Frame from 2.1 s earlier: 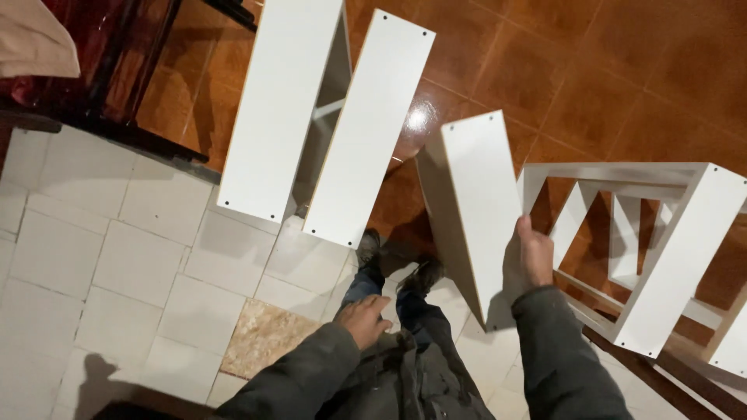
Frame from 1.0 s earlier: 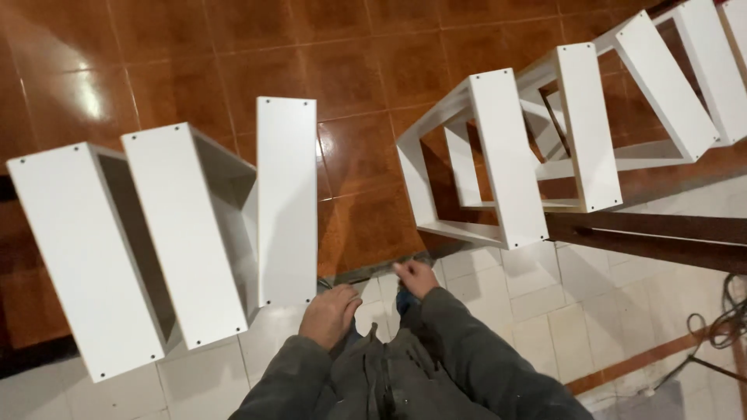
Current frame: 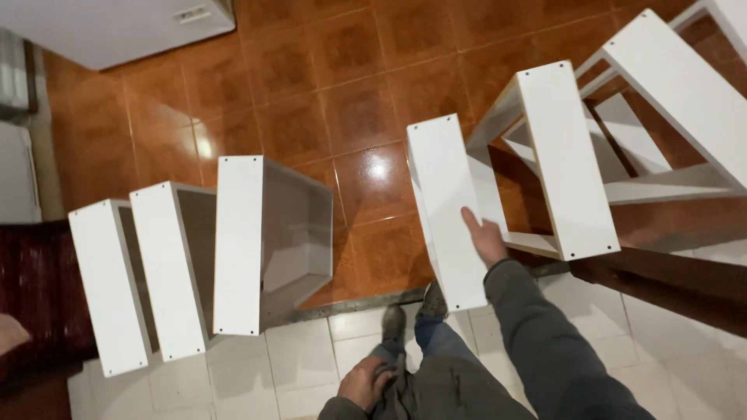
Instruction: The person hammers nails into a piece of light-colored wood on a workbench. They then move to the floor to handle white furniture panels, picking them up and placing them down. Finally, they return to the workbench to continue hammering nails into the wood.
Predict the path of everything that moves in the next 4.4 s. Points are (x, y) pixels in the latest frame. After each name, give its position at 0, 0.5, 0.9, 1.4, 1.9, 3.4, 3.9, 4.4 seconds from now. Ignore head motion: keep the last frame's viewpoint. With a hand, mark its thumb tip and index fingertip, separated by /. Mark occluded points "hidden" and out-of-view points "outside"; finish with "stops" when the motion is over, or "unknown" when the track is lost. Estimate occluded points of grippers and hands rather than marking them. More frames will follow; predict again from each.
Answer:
open white drawer frame: (453, 212) (422, 296) (412, 314) (432, 330) (482, 398) outside outside outside
left hand: (387, 375)/(383, 363) (384, 297)/(401, 297) (355, 288)/(371, 283) (384, 310)/(404, 305) outside unknown
right hand: (464, 213)/(462, 221) (442, 328)/(445, 323) (419, 389)/(429, 385) (446, 413)/(456, 402) outside outside outside outside

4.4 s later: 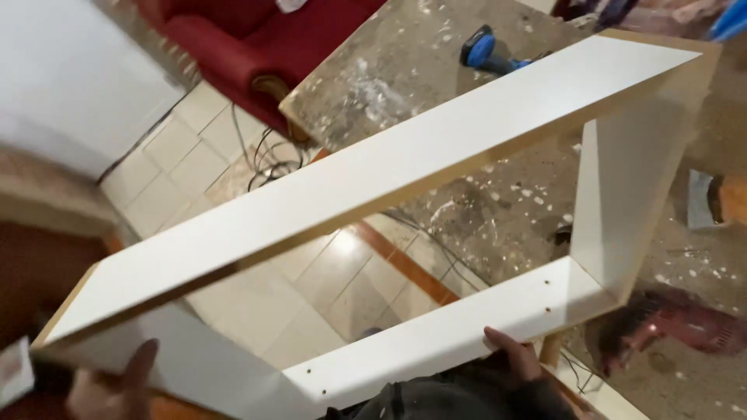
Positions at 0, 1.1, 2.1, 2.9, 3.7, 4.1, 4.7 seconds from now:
open white drawer frame: (373, 257) (442, 175) (443, 126) (439, 132) (460, 128) (460, 111) (557, 146)
left hand: (150, 378)/(128, 361) (346, 73)/(351, 64) (334, 157)/(343, 135) (340, 166)/(335, 143) (469, 198)/(458, 191) (469, 211)/(465, 197) (525, 275)/(537, 229)
right hand: (491, 330)/(487, 321) (432, 256)/(425, 262) (385, 180)/(398, 162) (527, 288)/(536, 263) (583, 154)/(617, 133) (547, 208)/(586, 195) (520, 322)/(542, 317)

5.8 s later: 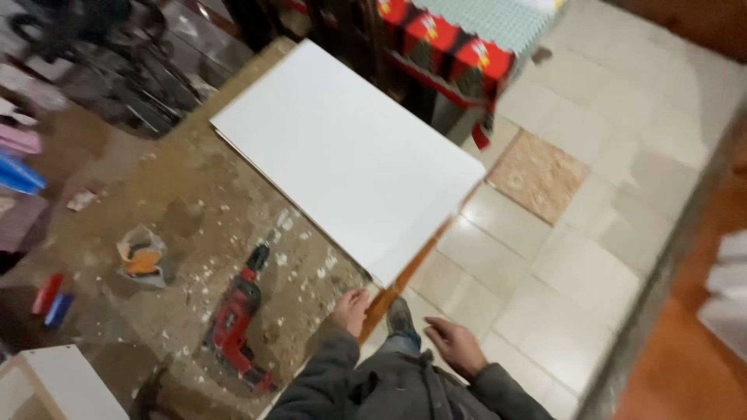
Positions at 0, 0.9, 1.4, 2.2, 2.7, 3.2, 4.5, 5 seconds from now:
thin white and tan panel: (348, 161) (352, 161) (351, 151) (335, 184) (350, 234) (367, 287) (378, 228) (312, 372)
left hand: (368, 291)/(365, 289) (369, 258)/(363, 271) (367, 249)/(368, 268) (345, 259)/(340, 264) unknown
right hand: (427, 332)/(426, 319) (452, 181)/(459, 156) (459, 140)/(467, 144) (439, 245)/(449, 245) (388, 223)/(367, 208) (401, 184)/(387, 162) unknown

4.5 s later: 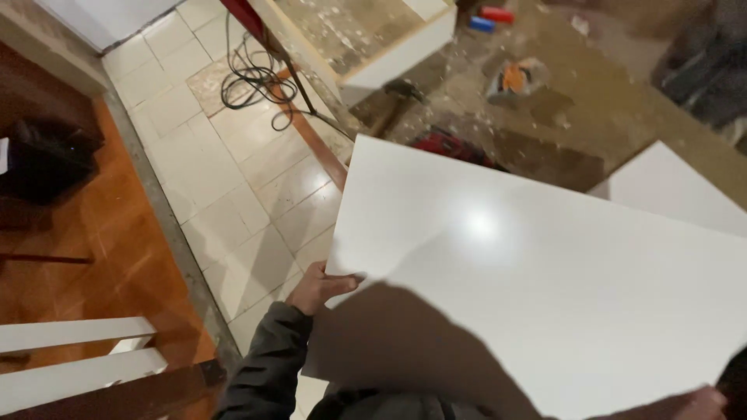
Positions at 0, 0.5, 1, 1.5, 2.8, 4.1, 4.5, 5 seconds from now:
thin white and tan panel: (525, 292) (376, 202) (267, 182) (253, 99) outside outside outside outside
left hand: (355, 281)/(358, 273) (190, 218)/(214, 210) (133, 183)/(156, 187) (143, 135)/(152, 144) outside outside outside outside

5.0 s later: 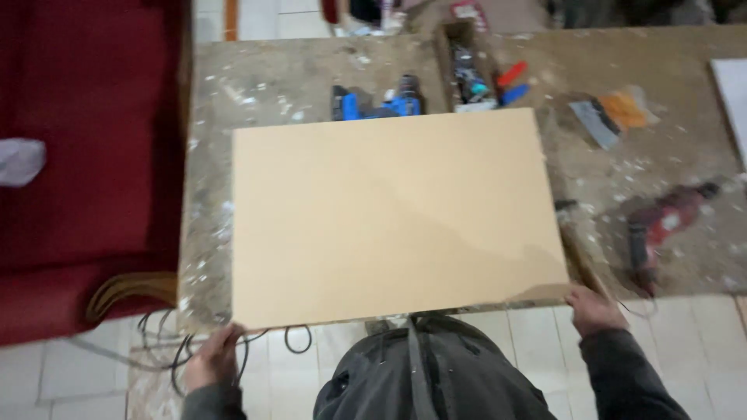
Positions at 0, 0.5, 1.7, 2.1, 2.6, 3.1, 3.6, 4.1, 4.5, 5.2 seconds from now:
thin white and tan panel: (393, 216) (378, 218) (390, 192) (393, 201) (395, 210) stops
handful of small nails: hidden hidden hidden hidden hidden hidden (637, 124) (654, 114) (518, 165) (423, 215)
left hand: (235, 333)/(229, 330) (238, 337)/(226, 319) (503, 233)/(500, 205) (509, 229)/(502, 204) (508, 231)/(502, 205) (514, 226)/(507, 200) (509, 229)/(504, 202) (508, 228)/(503, 202) (510, 231)/(502, 206) (428, 281)/(429, 271)
right hand: (570, 295)/(566, 289) (566, 300)/(569, 288) (653, 114)/(651, 105) (609, 118)/(614, 114) (615, 121)/(610, 116) (613, 123)/(615, 118) (640, 118)/(639, 118) (659, 106)/(656, 106) (520, 157)/(516, 158) (474, 241)/(472, 234)

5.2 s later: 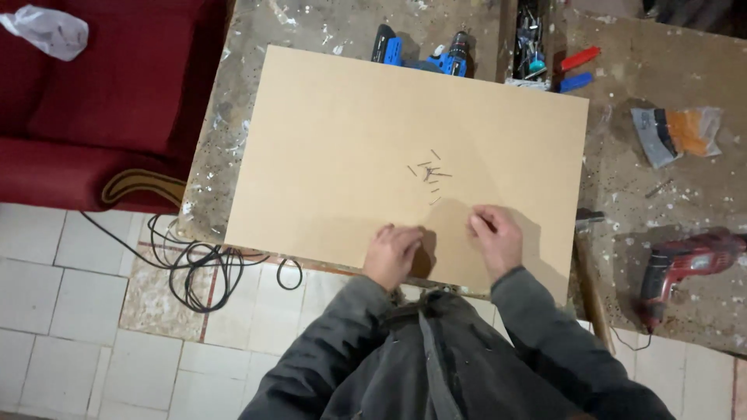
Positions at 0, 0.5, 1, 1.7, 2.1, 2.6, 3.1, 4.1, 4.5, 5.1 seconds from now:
wooden-handled claw hammer: (592, 280) (592, 280) (592, 280) (584, 269) (590, 266) (613, 372) (617, 358) (606, 352) (640, 386) (594, 397)
left hand: (417, 244)/(421, 235) (437, 156)/(431, 144) (438, 159)/(441, 152) (537, 308)/(536, 300) (573, 306)/(573, 300) (566, 303)/(569, 299) (570, 306)/(571, 301) (564, 302)/(571, 298) (569, 321)/(586, 290) (556, 311)/(578, 285)
right hand: (476, 218)/(477, 211) (480, 245)/(478, 240) (480, 244)/(476, 239) (583, 326)/(608, 312) (598, 314)/(617, 302) (607, 403)/(613, 398) (611, 387)/(631, 371) (604, 376)/(627, 344) (628, 409)/(651, 379) (584, 419)/(603, 390)

